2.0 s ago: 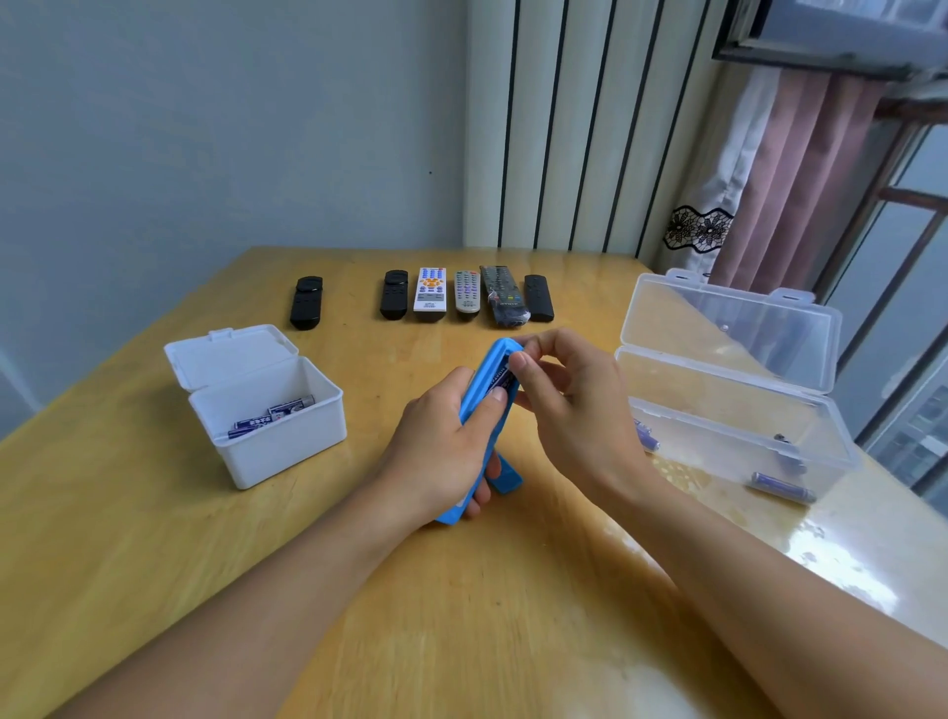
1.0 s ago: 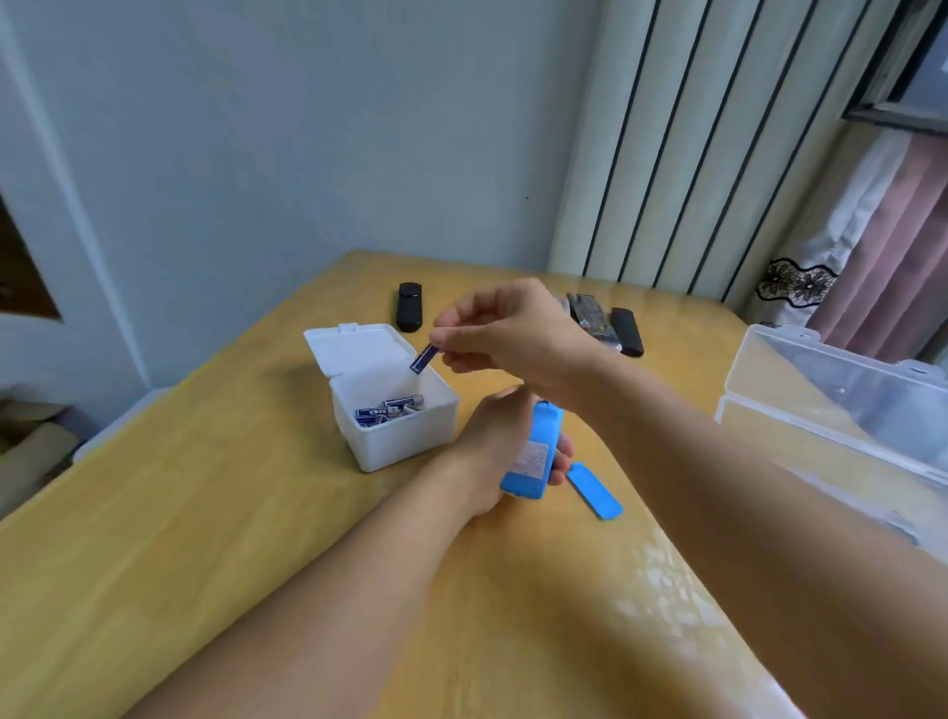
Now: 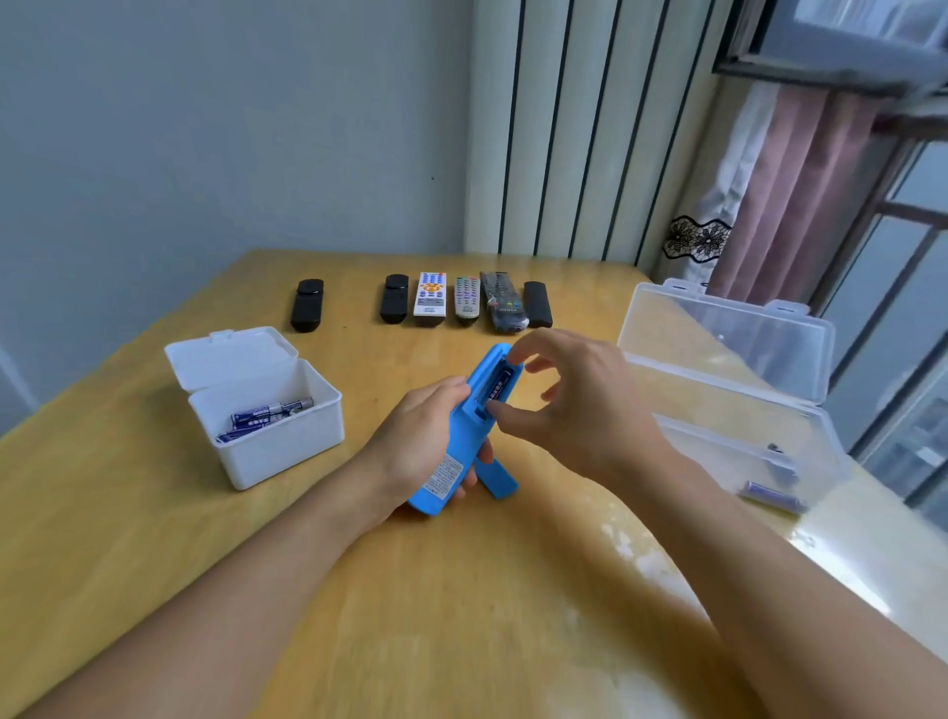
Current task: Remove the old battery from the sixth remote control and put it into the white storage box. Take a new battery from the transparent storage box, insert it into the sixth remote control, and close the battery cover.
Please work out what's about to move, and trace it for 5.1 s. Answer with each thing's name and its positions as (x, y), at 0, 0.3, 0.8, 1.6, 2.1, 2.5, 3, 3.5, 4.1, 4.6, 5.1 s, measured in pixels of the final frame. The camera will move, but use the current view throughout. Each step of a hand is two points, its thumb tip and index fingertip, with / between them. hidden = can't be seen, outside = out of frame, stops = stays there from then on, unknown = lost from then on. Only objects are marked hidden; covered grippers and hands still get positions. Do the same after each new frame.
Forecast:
blue and white remote control: (467, 428) (472, 436) (473, 431) (458, 425) (443, 424) (467, 428) (497, 433) (513, 434) (513, 436) (507, 432) (481, 405)
purple battery: (499, 384) (504, 397) (499, 400) (480, 393) hidden hidden hidden hidden hidden hidden hidden
left hand: (465, 379)/(495, 409) (470, 391)/(492, 426) (470, 387)/(494, 420) (453, 382)/(484, 413) (431, 375)/(460, 408) unknown
right hand: (483, 405)/(503, 361) (489, 413)/(508, 377) (486, 412)/(503, 378) (482, 407)/(467, 380) (442, 369)/(436, 358) (251, 395)/(253, 356) (718, 411)/(708, 405) (654, 438)/(658, 437) (634, 447)/(657, 443) (649, 424)/(649, 426) (524, 397)/(515, 401)

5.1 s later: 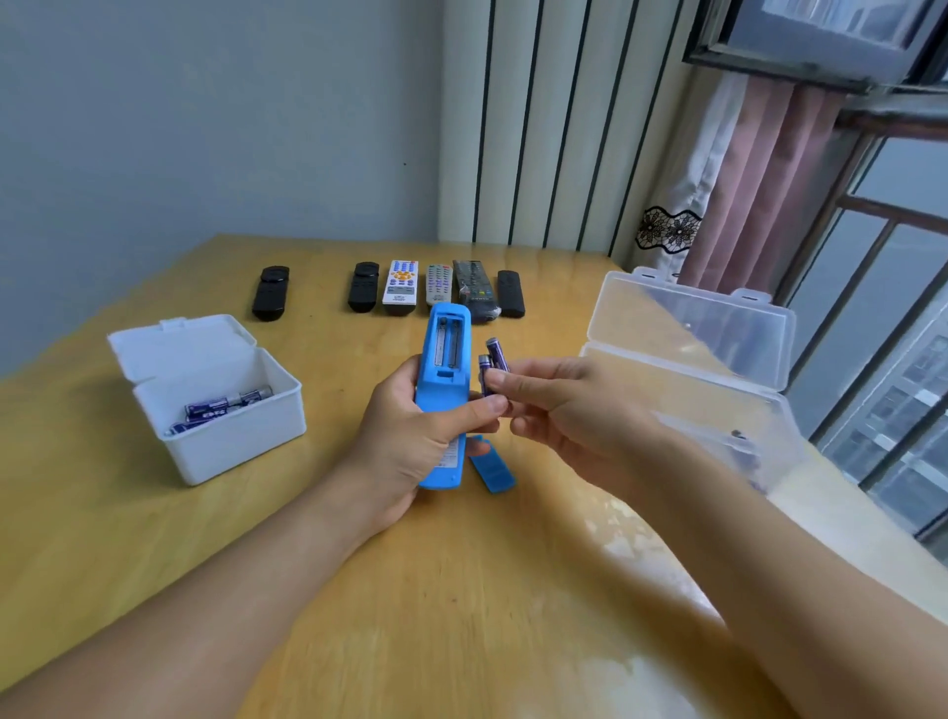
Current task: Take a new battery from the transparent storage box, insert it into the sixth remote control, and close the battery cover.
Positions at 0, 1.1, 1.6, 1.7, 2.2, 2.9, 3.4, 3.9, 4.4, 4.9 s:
blue and white remote control: (444, 394) (471, 413) (470, 418) (470, 414) (473, 420) (439, 391) (442, 395) (437, 382) (440, 386) (442, 392)
purple battery: (498, 357) (491, 360) (481, 375) (480, 370) (483, 378) (442, 341) (445, 346) (433, 328) (441, 332) (442, 337)
purple battery: (486, 375) (506, 412) (507, 414) (510, 411) (514, 417) (479, 379) (477, 361) (493, 360) (484, 355) (481, 366)
left hand: (504, 403)/(479, 363) (517, 436)/(499, 389) (519, 437)/(499, 396) (520, 437)/(502, 391) (524, 443)/(507, 396) (494, 405)/(467, 364) (486, 403)/(474, 370) (479, 366)/(467, 352) (489, 380)/(478, 352) (485, 376)/(481, 356)
right hand: (488, 385)/(480, 389) (503, 359)/(521, 349) (489, 356)/(489, 341) (489, 349)/(490, 337) (491, 351)/(496, 322) (490, 376)/(475, 359) (500, 351)/(498, 340) (515, 351)/(511, 349) (491, 386)/(489, 328) (473, 398)/(474, 349)

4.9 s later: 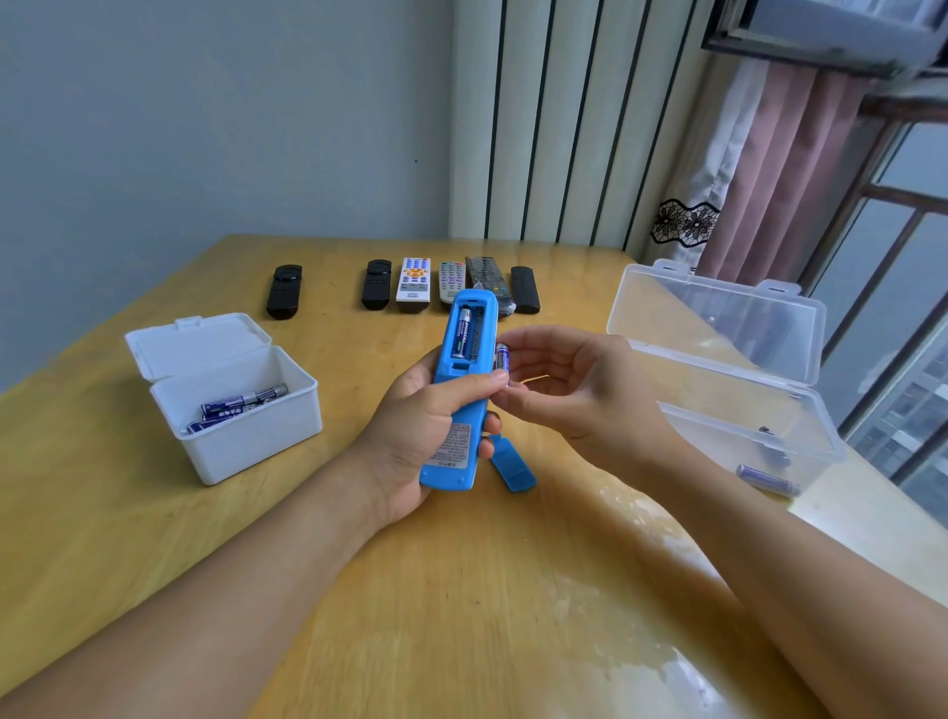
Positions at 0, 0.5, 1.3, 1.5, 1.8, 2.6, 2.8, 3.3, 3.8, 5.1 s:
blue and white remote control: (462, 388) (480, 397) (470, 390) (448, 383) (444, 386) (467, 414) (463, 411) (484, 413) (489, 415) (335, 253)
blue battery cover: (511, 464) (511, 464) (511, 464) (511, 464) (500, 453) (554, 468) (560, 472) (522, 353) (504, 349) hidden
purple battery: (462, 332) (492, 346) (472, 332) (448, 325) (446, 328) (480, 363) (474, 360) (485, 359) hidden hidden
purple battery: (502, 362) (502, 356) (484, 334) (461, 325) (460, 329) (492, 367) (487, 364) (494, 363) hidden hidden
left hand: (507, 372)/(501, 352) (506, 365)/(513, 363) (488, 344)/(503, 348) (464, 337)/(480, 337) (457, 339)/(476, 343) (476, 355)/(497, 383) (458, 354)/(496, 386) (481, 361)/(506, 386) (518, 372)/(511, 384) (342, 294)/(360, 293)
right hand: (494, 395)/(495, 344) (500, 385)/(496, 335) (526, 355)/(513, 334) (495, 410)/(491, 393) (477, 467)/(476, 425) (507, 461)/(495, 434) (526, 464)/(522, 451) (525, 361)/(530, 358) (509, 383)/(502, 355) (322, 256)/(327, 245)

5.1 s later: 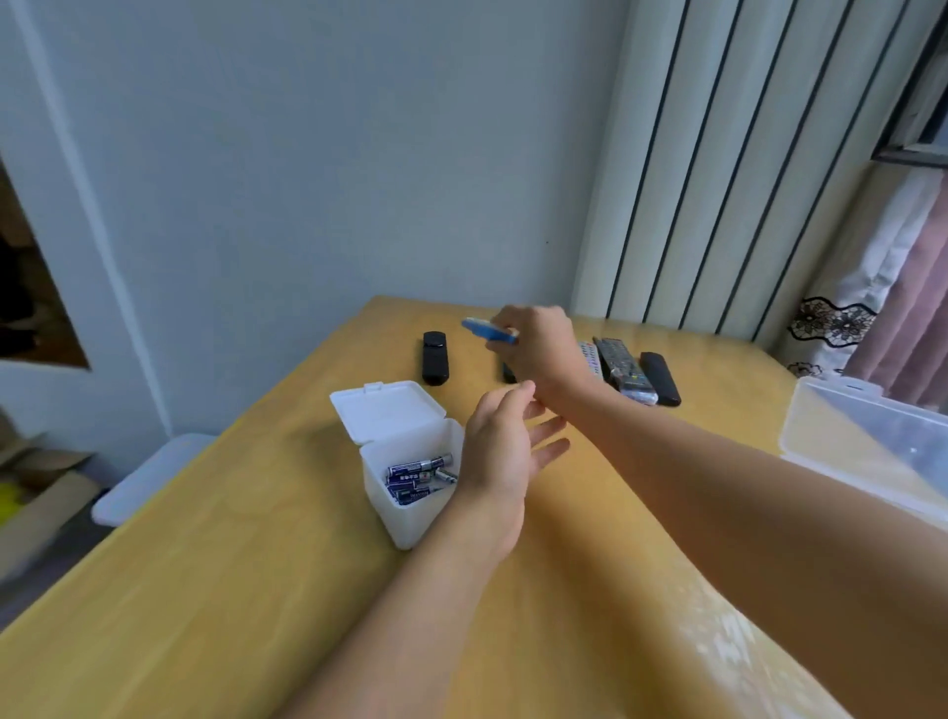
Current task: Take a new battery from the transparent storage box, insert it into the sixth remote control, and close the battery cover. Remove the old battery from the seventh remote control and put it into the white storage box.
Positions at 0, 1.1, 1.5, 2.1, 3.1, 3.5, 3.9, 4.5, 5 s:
blue and white remote control: (493, 332) (481, 356) stops
rounded black remote control: (434, 357) (565, 424) (647, 466) (669, 533) (623, 519) (599, 490) (645, 517) (633, 513) (618, 508)
black battery cover: hidden hidden hidden (707, 497) (701, 478) (678, 610) stops
purple battery: hidden hidden hidden hidden hidden (625, 436) (683, 452) (661, 443) (657, 454)
purple battery: hidden hidden hidden hidden hidden (637, 441) (696, 458) hidden hidden
left hand: (531, 385)/(543, 384) (531, 374)/(543, 381) (601, 409)/(682, 466) (713, 519)/(724, 518) (701, 508)/(682, 504) (619, 449)/(642, 469) (688, 472)/(712, 488) (671, 464)/(687, 483) (659, 471)/(673, 481)

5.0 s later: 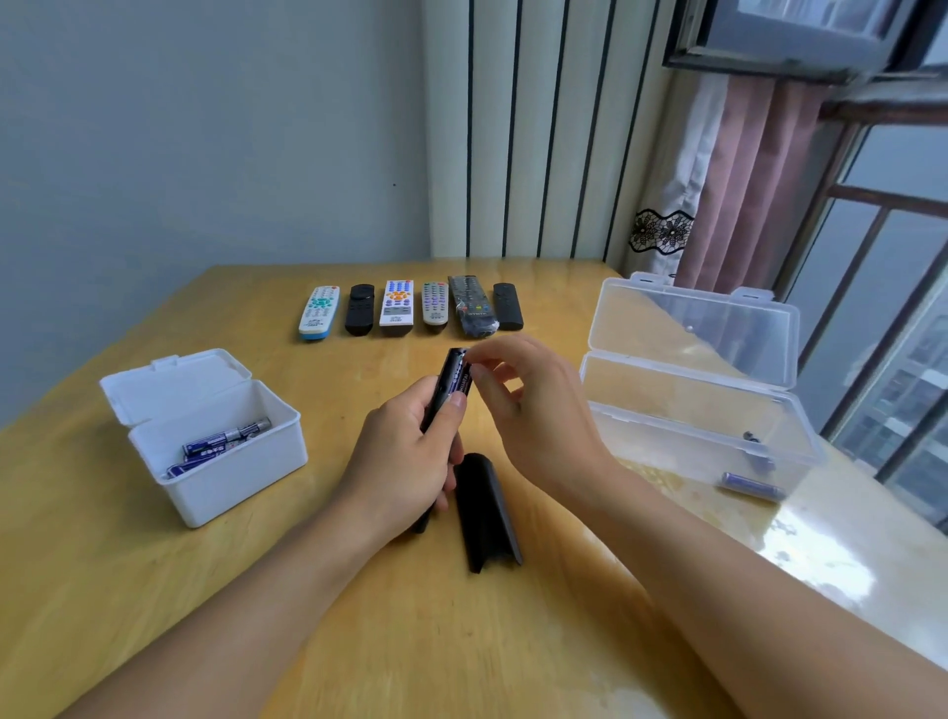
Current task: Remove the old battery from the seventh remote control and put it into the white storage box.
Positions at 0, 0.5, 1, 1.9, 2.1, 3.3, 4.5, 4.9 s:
rounded black remote control: (440, 434) (435, 438) (434, 436) (394, 461) (396, 462) (424, 455) (415, 450) (400, 449)
purple battery: (458, 374) (461, 380) (459, 377) (227, 389) hidden hidden hidden hidden
purple battery: hidden hidden hidden hidden hidden (457, 404) hidden (314, 350)
left hand: (459, 389)/(476, 396) (463, 397)/(473, 417) (459, 390)/(474, 404) (391, 400)/(419, 428) (399, 406)/(421, 429) (431, 411)/(470, 427) (417, 408)/(444, 432) (384, 405)/(418, 421)
right hand: (478, 364)/(461, 358) (468, 365)/(473, 368) (469, 364)/(470, 354) (236, 360)/(252, 364) (329, 334)/(337, 336) (451, 425)/(456, 428) (441, 414)/(421, 427) (337, 366)/(333, 347)

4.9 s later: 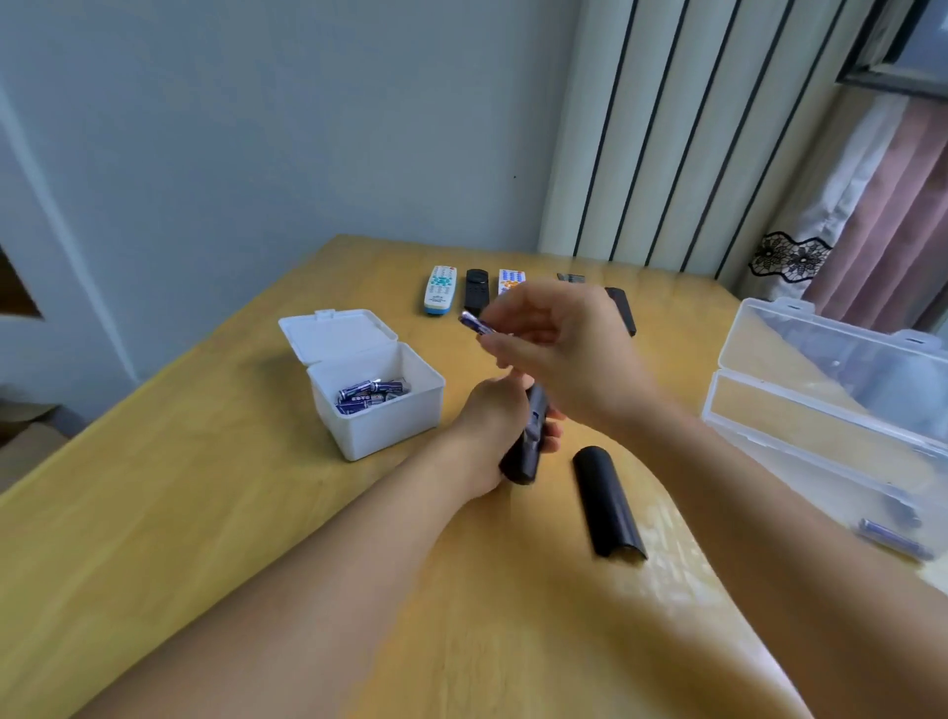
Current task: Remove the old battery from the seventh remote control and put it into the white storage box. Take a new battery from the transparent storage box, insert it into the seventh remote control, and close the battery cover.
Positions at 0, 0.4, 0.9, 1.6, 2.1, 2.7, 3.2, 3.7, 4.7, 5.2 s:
rounded black remote control: (526, 428) (525, 435) (613, 453) (620, 455) (618, 456) (616, 456) (618, 458) (618, 458) (574, 425) (524, 405)
purple battery: hidden hidden hidden hidden hidden hidden hidden hidden (618, 374) (559, 370)
purple battery: hidden hidden hidden hidden hidden hidden hidden hidden (626, 370) (592, 401)
left hand: (515, 385)/(548, 406) (531, 388)/(555, 397) (648, 423)/(652, 428) (655, 403)/(663, 421) (646, 394)/(657, 423) (647, 393)/(654, 430) (646, 392)/(657, 428) (647, 394)/(659, 426) (650, 392)/(616, 388) (567, 358)/(559, 371)
right hand: (494, 342)/(493, 323) (501, 341)/(491, 335) (896, 500)/(918, 481) (827, 517)/(830, 484) (849, 499)/(822, 504) (777, 490)/(770, 478) (792, 452)/(772, 468) (776, 488)/(785, 476) (635, 392)/(639, 419) (602, 413)/(606, 418)

